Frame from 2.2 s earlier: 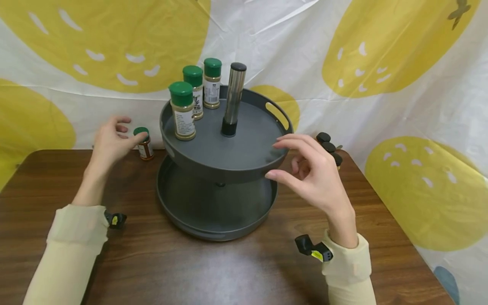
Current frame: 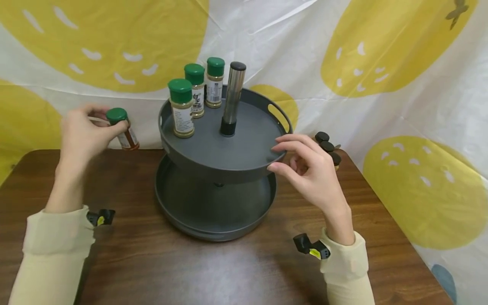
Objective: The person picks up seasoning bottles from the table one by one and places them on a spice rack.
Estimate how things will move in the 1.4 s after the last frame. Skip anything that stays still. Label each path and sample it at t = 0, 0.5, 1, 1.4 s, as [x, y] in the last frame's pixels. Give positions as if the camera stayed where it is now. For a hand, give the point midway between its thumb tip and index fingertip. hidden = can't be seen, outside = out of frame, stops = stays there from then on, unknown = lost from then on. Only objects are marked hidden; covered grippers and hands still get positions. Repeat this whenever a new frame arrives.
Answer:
left hand: [129, 121] [118, 116] [114, 120] [116, 115]

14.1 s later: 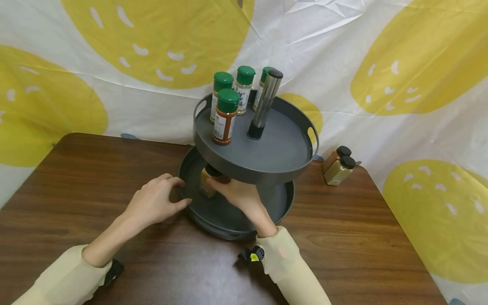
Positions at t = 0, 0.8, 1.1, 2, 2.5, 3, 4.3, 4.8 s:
right hand: [217, 175] [212, 172] [213, 171] [231, 173] [242, 176] [253, 177] [315, 161] [338, 158]

